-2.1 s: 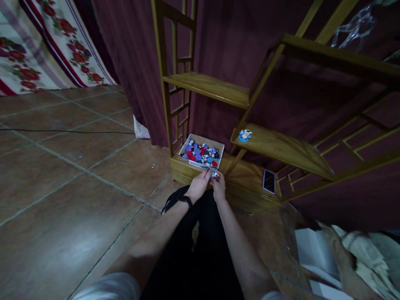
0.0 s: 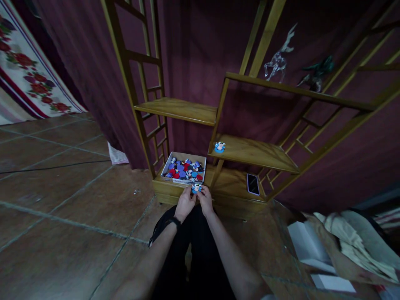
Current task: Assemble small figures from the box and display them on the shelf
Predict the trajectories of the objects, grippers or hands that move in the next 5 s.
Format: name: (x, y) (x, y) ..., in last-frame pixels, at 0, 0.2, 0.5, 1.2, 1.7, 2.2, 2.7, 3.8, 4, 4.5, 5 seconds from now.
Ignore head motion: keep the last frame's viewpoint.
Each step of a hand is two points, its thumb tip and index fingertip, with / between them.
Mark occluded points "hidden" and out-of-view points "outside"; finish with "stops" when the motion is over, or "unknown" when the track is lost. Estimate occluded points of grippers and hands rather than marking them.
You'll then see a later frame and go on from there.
small cartoon figure on a blue base: (196, 188) (195, 189) (195, 188) (206, 188) (231, 143) (220, 138) stops
left hand: (195, 195)/(195, 187) (195, 195)/(195, 187) (195, 195)/(195, 186) (201, 196)/(196, 184) (198, 195)/(196, 184) (197, 196)/(199, 188) (197, 197)/(200, 191) (196, 196)/(200, 194) (195, 197)/(199, 195) (194, 196)/(198, 194) (187, 194)/(192, 192)
right hand: (198, 191)/(199, 187) (197, 191)/(198, 188) (196, 190)/(197, 188) (206, 189)/(207, 188) (230, 145)/(232, 143) (219, 140)/(221, 139) (218, 141)/(220, 140) (218, 141)/(219, 139) (221, 142)/(221, 137) (223, 149)/(222, 145) (229, 154)/(229, 146)

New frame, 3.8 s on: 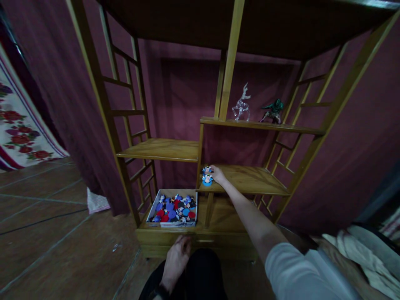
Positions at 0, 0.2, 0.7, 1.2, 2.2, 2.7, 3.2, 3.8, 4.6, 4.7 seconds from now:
round blue figure base: (186, 212) (186, 212) (186, 212) (186, 212) (185, 212) (184, 212) (172, 204) (163, 203) (155, 203) (154, 202)
left hand: (188, 244)/(193, 239) (187, 245)/(192, 241) (186, 244)/(190, 241) (177, 243)/(183, 239) (162, 206)/(161, 202) (154, 204)/(152, 200) (169, 201)/(169, 200) (162, 203)/(162, 200) (154, 203)/(153, 199) (153, 203)/(152, 199)
right hand: (206, 173)/(207, 171) (209, 174)/(209, 169) (211, 182)/(210, 178) (217, 188)/(216, 180) (183, 213)/(186, 210) (181, 213)/(185, 207) (174, 200)/(173, 203) (186, 204)/(187, 199) (179, 206)/(174, 205) (171, 212)/(166, 210)

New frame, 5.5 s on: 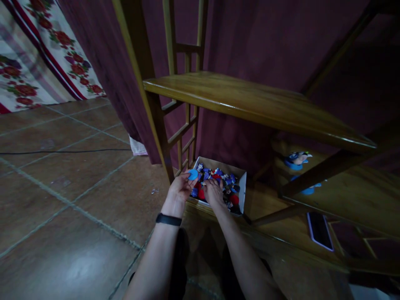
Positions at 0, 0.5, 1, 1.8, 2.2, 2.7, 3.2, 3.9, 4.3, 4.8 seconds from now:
round blue figure base: (193, 174) (194, 174) (198, 176) (205, 178) (207, 177) (209, 178) (209, 178) (211, 180) (212, 183) (213, 184)
small white and blue cartoon figure: hidden hidden hidden (211, 175) (213, 175) (214, 175) (214, 177) (217, 180) (217, 183) (214, 181)
left hand: (191, 176)/(190, 170) (193, 177)/(191, 171) (196, 178)/(196, 172) (206, 177)/(204, 175) (208, 178)/(206, 177) (211, 179)/(208, 178) (212, 180)/(209, 179) (213, 183)/(213, 181) (213, 186)/(211, 183) (212, 185)/(209, 180)
right hand: (205, 187)/(203, 183) (203, 190)/(205, 183) (209, 191)/(206, 189) (213, 177)/(212, 172) (215, 177)/(213, 172) (216, 177)/(214, 173) (215, 179)/(214, 175) (217, 182)/(215, 177) stops

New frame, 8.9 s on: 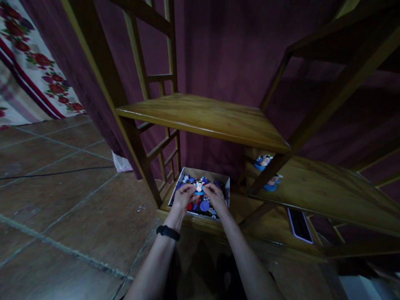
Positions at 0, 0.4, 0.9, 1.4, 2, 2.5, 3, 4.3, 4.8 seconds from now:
left hand: (198, 187)/(195, 188) (197, 187)/(195, 188) (196, 189)/(194, 188) (197, 191)/(196, 187) (198, 191)/(196, 186) (195, 189)/(193, 186) (193, 190)/(191, 188) (195, 195)/(195, 187) (200, 186)/(198, 184)
right hand: (204, 188)/(203, 191) (203, 188)/(201, 191) (205, 187)/(203, 187) (204, 188)/(203, 189) (204, 187)/(203, 186) (205, 187)/(203, 185) (203, 187)/(202, 186) (200, 192)/(199, 185) (199, 193)/(200, 181)

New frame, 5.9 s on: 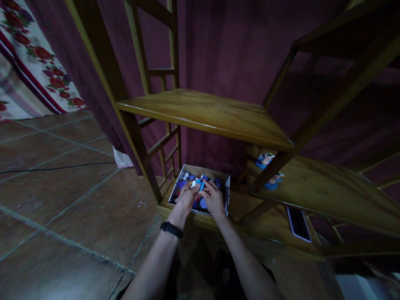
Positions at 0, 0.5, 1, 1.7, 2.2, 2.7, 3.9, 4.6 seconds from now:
small white and blue cartoon figure: (196, 183) (196, 181) (202, 178) (204, 181) stops
right hand: (201, 191)/(201, 179) (201, 189)/(202, 177) (207, 185)/(207, 178) stops

